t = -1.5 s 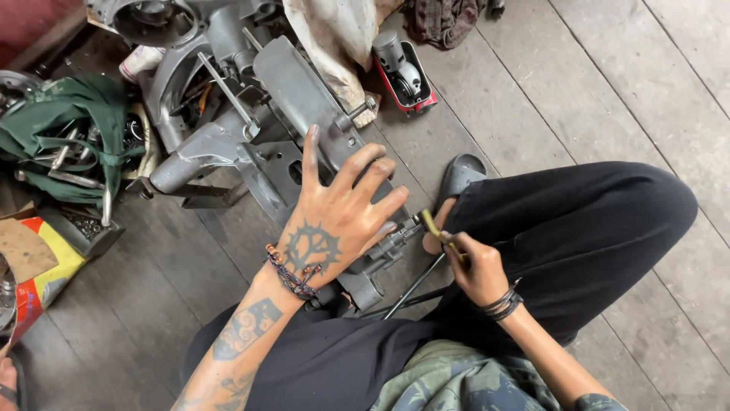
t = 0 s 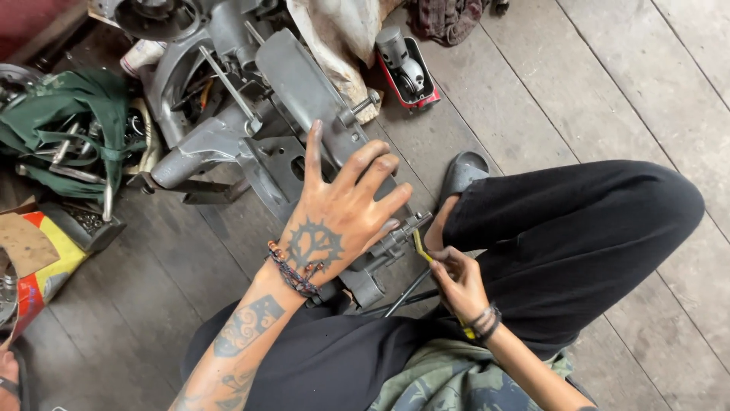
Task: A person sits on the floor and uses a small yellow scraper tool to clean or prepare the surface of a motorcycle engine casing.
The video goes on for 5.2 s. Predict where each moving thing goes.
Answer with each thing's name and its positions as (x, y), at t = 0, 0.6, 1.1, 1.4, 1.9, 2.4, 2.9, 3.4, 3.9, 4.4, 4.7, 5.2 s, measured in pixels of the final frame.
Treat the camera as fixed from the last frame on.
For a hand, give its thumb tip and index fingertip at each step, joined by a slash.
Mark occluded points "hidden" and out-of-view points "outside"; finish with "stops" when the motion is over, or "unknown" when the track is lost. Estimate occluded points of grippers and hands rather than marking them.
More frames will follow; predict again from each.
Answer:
small yellow wire brush: (439, 272) (443, 271) (444, 271) (443, 277) (435, 285) (425, 291) (424, 292) (425, 288) (427, 283) (432, 289) stops
right hand: (431, 265)/(427, 265) (434, 264)/(429, 264) (433, 262)/(434, 262) (433, 265)/(432, 269) (425, 277)/(419, 277) (417, 276)/(414, 271) (417, 279)/(415, 276) (418, 277)/(419, 276) (421, 272)/(418, 263) (423, 278)/(423, 278) (422, 276)/(423, 276) (425, 277)/(423, 270)

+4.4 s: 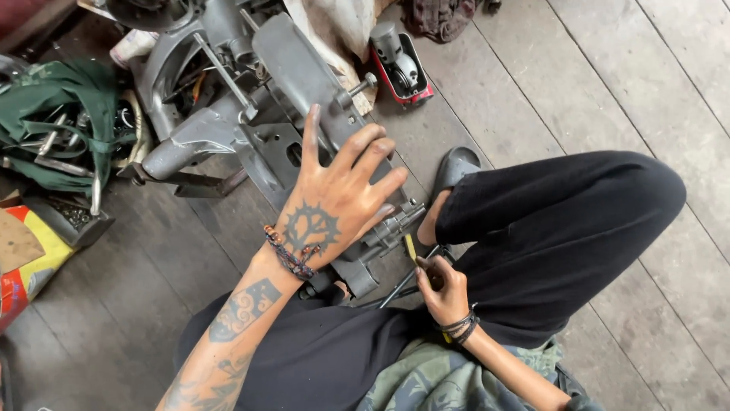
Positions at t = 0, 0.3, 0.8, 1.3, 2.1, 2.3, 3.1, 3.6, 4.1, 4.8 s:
small yellow wire brush: (427, 282) (424, 280) (428, 280) (427, 277) (434, 261) (445, 242) (456, 222) (458, 215) (464, 217) (461, 220)
left hand: (385, 205)/(394, 168) (386, 204)/(397, 167) (387, 204)/(394, 168) (389, 201)/(398, 166) (389, 201)/(396, 165) (387, 201)/(397, 164) (387, 199)/(396, 166) (387, 191)/(396, 168) (385, 189)/(390, 171) (384, 182)/(387, 174)
right hand: (418, 272)/(418, 271) (417, 269)/(418, 270) (420, 270)/(418, 263) (419, 260)/(417, 258) (427, 257)/(431, 257) (442, 245)/(436, 233) (458, 225)/(440, 217) (448, 218)/(442, 211) (454, 219)/(445, 210) (449, 224)/(439, 211)

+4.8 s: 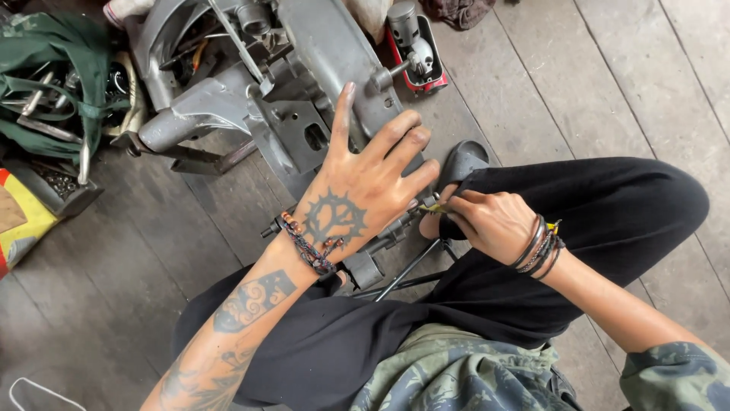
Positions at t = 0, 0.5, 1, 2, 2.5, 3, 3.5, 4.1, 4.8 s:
small yellow wire brush: (477, 215) (475, 218) (471, 224) (466, 233) (471, 228) (482, 230) (521, 222) (488, 206) (475, 201)
left hand: (411, 170)/(418, 162) (411, 170)/(417, 164) (411, 171)/(415, 162) (410, 170)/(416, 160) (411, 172)/(413, 162) (410, 170)/(417, 160) (411, 185)/(421, 159) (411, 191)/(423, 157) (408, 179)/(416, 157)
right hand: (464, 218)/(454, 204) (464, 221)/(456, 210) (464, 222)/(458, 216) (460, 233)/(451, 224) (465, 228)/(459, 222) (484, 235)/(470, 210) (525, 222)/(514, 210) (500, 222)/(479, 195) (444, 214)/(464, 205)

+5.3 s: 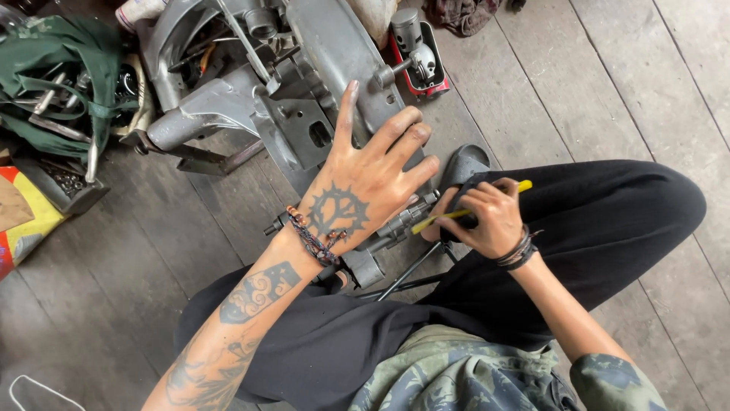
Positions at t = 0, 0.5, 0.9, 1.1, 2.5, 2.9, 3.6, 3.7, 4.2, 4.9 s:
small yellow wire brush: (470, 209) (479, 205) (483, 200) (472, 199) (483, 197) (466, 235) (468, 231) (468, 230) (465, 228) (450, 235)
left hand: (411, 169)/(418, 159) (413, 170)/(417, 158) (412, 168)/(418, 159) (418, 169)/(418, 159) (416, 176)/(424, 158) (420, 171)/(422, 160) (424, 171)/(427, 159) stops
right hand: (438, 218)/(460, 214) (448, 210)/(471, 211) (452, 206)/(477, 204) (440, 212)/(463, 202) (447, 201)/(455, 183) (483, 246)/(448, 201) (494, 253)/(454, 215) (493, 246)/(455, 212) (479, 240)/(457, 214) (450, 233)/(435, 202)

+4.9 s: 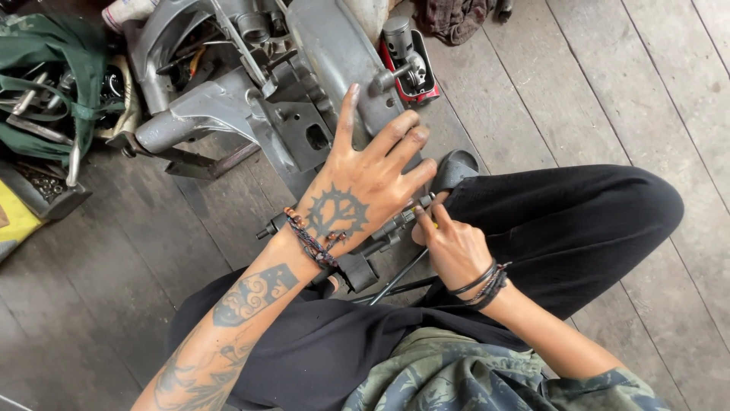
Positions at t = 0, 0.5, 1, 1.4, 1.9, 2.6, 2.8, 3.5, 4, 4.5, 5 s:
right hand: (439, 234)/(424, 204) (434, 234)/(429, 209) (449, 248)/(437, 229) (443, 241)/(427, 212) (440, 243)/(426, 213) (447, 252)/(437, 230) (436, 234)/(427, 214) (446, 243)/(429, 216) (451, 246)/(438, 225) (445, 230)/(429, 210) (444, 231)/(429, 210)

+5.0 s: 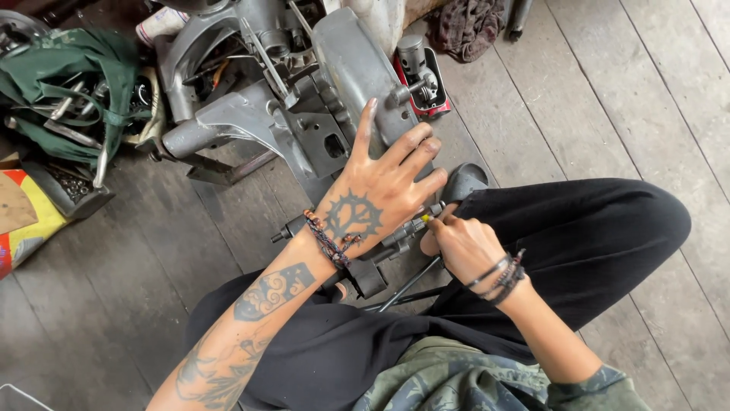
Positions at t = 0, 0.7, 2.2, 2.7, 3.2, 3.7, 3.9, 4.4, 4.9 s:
small yellow wire brush: (443, 233) (444, 234) (444, 265) (443, 264) (443, 262) (441, 294) (449, 283) (458, 217) (454, 222)
left hand: (426, 180)/(432, 168) (426, 178)/(429, 170) (429, 180)/(432, 171) (428, 178)/(431, 172) (429, 177)/(430, 169) (416, 183)/(426, 169) (416, 194)/(432, 169) stops
right hand: (449, 239)/(434, 219) (455, 238)/(445, 216) (445, 280)/(443, 263) (451, 284)/(448, 276) (447, 275)/(442, 262) (446, 309)/(445, 301) (462, 296)/(449, 272) (460, 231)/(463, 214) (446, 233)/(464, 213)

